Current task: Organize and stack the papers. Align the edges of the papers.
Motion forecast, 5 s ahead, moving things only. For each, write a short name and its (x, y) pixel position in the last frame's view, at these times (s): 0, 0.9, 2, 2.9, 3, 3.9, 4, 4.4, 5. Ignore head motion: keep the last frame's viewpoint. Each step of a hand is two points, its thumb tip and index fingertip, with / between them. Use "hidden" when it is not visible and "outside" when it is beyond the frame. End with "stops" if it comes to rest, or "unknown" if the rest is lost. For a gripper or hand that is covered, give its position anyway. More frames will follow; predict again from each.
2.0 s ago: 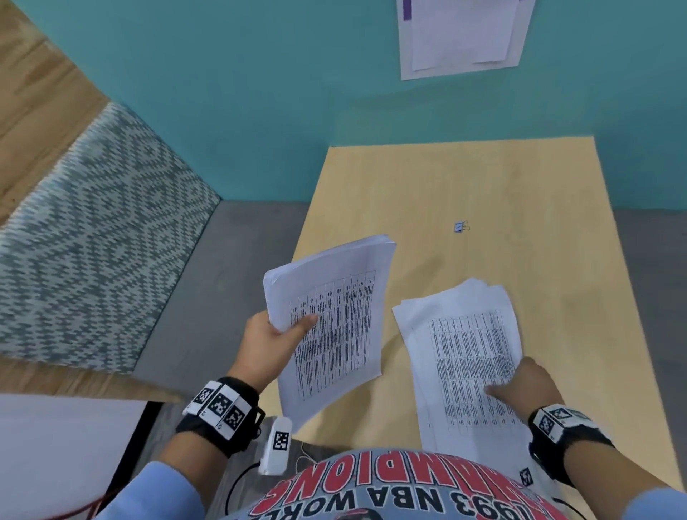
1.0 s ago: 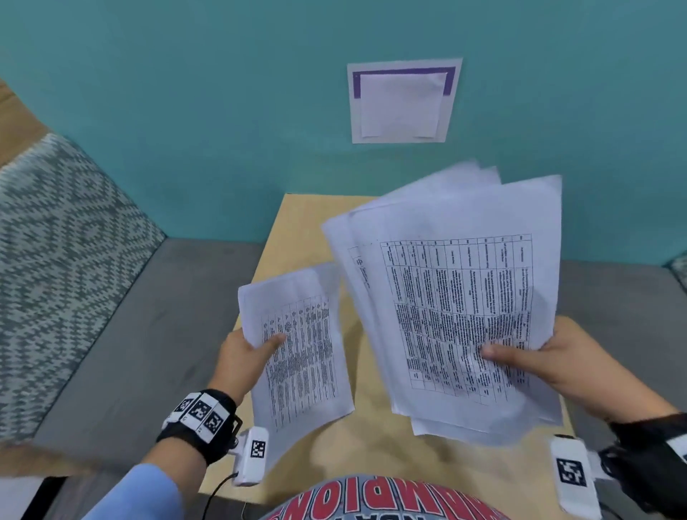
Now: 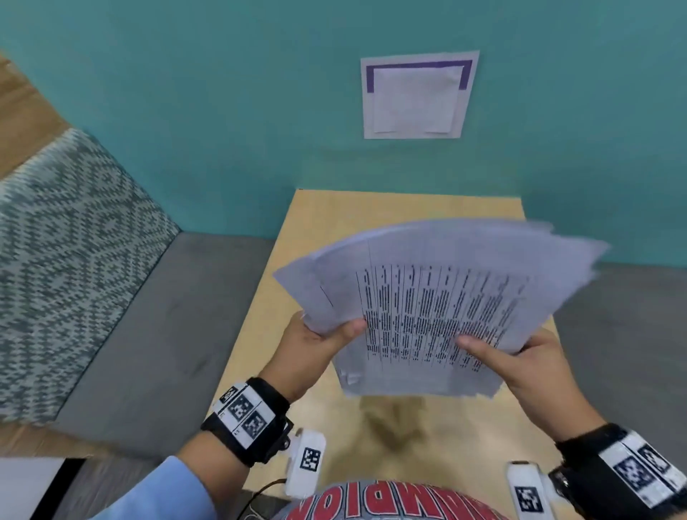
stack of printed papers: (429, 306) (399, 347) (415, 363) (411, 347) (395, 353) (420, 348) (421, 355) (439, 363) (403, 348)
left hand: (356, 323)/(358, 300) (354, 344)/(353, 330) (375, 336)/(378, 337) (351, 349)/(351, 336) (346, 349)/(345, 340) (383, 355)/(376, 314) (420, 376)/(419, 320) (422, 367)/(412, 365) (368, 336)/(349, 340)
right hand: (464, 342)/(464, 320) (441, 353)/(442, 348) (438, 363)/(439, 355) (470, 367)/(467, 353) (478, 380)/(463, 364) (457, 370)/(453, 355) (459, 374)/(453, 355) (462, 372)/(446, 360) (462, 359)/(448, 351)

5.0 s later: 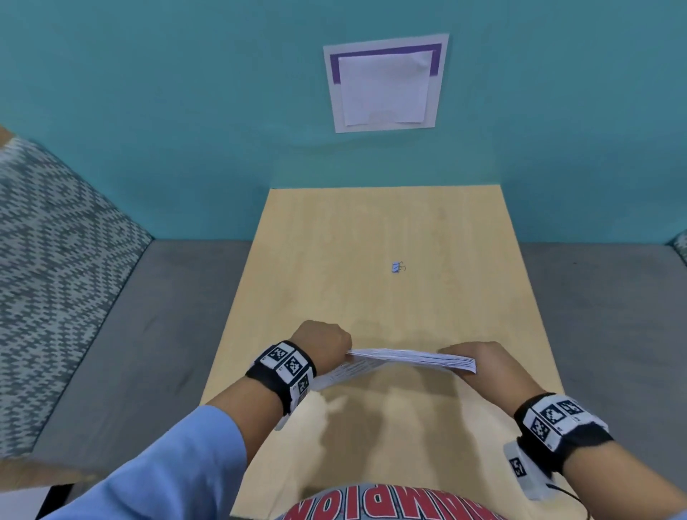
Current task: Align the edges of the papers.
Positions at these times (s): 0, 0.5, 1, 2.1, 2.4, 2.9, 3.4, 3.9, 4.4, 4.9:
stack of printed papers: (386, 359) (363, 366) (370, 362) (393, 358) (392, 356) (396, 347) (388, 339) (387, 333) (378, 343) (368, 303)
left hand: (349, 349)/(329, 354) (344, 342)/(337, 348) (343, 349)/(323, 349) (339, 343)/(332, 309) (360, 330)/(361, 314) (378, 337)/(368, 340) (372, 335)/(357, 347) (367, 329)/(343, 340) (338, 303)/(346, 300) (336, 305)/(334, 298)
right hand: (447, 366)/(432, 360) (385, 349)/(378, 325) (426, 353)/(425, 364) (412, 336)/(419, 354) (424, 329)/(425, 344) (417, 339)/(415, 349) (412, 336)/(409, 347) (412, 321)/(418, 336) (409, 311)/(396, 295) (399, 308)/(399, 292)

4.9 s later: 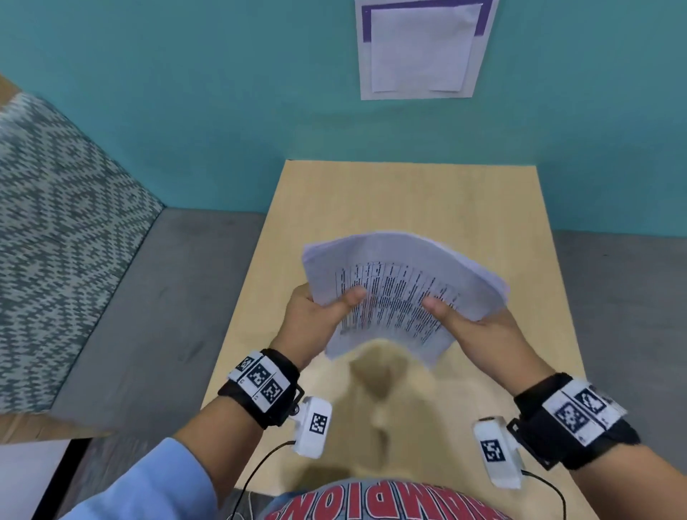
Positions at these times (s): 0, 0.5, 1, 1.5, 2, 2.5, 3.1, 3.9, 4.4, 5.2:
stack of printed papers: (395, 293) (403, 302) (404, 299) (407, 298) (409, 301) (409, 295) (403, 304) (412, 304) (415, 293) (412, 287)
left hand: (359, 292)/(357, 284) (355, 277)/(355, 266) (373, 251)/(365, 261) (347, 239)/(352, 244) (346, 227)/(342, 260) (382, 296)/(379, 282) (378, 288)/(374, 286) (382, 296)/(374, 274) (349, 256)/(353, 244) (349, 246)/(351, 224)
right hand: (430, 301)/(430, 283) (430, 310)/(435, 289) (433, 303)/(433, 301) (469, 273)/(441, 282) (463, 274)/(448, 270) (441, 282)/(437, 289) (443, 291)/(433, 290) (443, 301)/(443, 275) (458, 283)/(450, 282) (447, 282)/(441, 278)

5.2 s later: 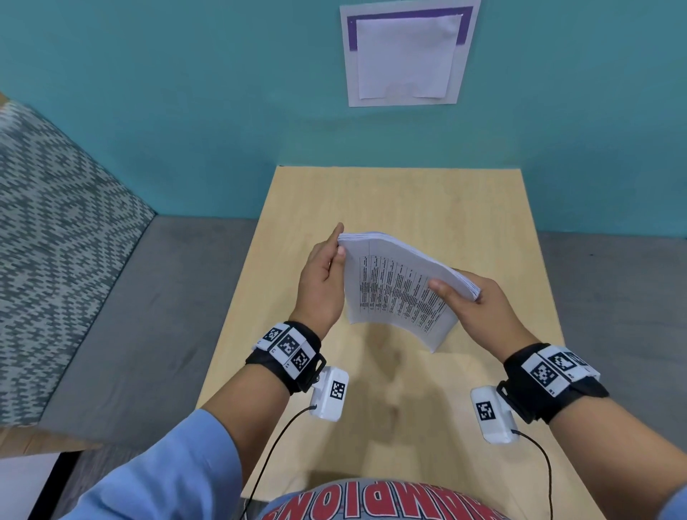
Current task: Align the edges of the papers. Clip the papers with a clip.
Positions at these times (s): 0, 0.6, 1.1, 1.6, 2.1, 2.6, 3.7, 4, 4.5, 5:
stack of printed papers: (399, 287) (382, 320) (330, 326) (291, 299) (290, 302) (305, 308) (382, 390) (371, 397) (375, 388) (390, 398)
small blue binder clip: (406, 252) (406, 252) (406, 252) (406, 252) (405, 256) (430, 316) (415, 341) (413, 337) (410, 337) (406, 325)
left hand: (338, 249)/(339, 227) (327, 250)/(335, 249) (286, 267)/(291, 262) (254, 259)/(262, 256) (252, 270)/(261, 267) (269, 271)/(280, 267) (341, 323)/(366, 313) (341, 323)/(366, 310) (345, 330)/(377, 315) (365, 329)/(376, 316)
right hand: (433, 282)/(427, 278) (420, 281)/(411, 281) (391, 272)/(382, 283) (405, 252)/(414, 262) (411, 247)/(415, 259) (433, 320)/(435, 321) (435, 373)/(438, 329) (428, 364)/(440, 348) (415, 356)/(430, 344) (416, 341)/(417, 335)

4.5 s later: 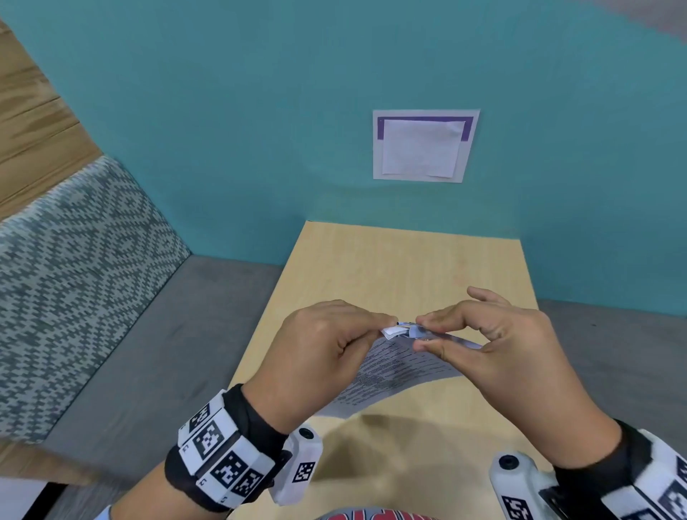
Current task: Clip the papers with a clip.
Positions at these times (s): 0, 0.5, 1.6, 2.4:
stack of printed papers: (389, 370) (399, 381) (420, 394) (415, 344)
small blue binder clip: (415, 331) (413, 327) (404, 333) (376, 235)
left hand: (369, 328)/(393, 318) (383, 328)/(392, 320) (414, 346)/(406, 343) (366, 291)/(375, 278)
right hand: (419, 344)/(429, 339) (420, 340)/(421, 334) (414, 338)/(411, 336) (460, 349)/(447, 337)

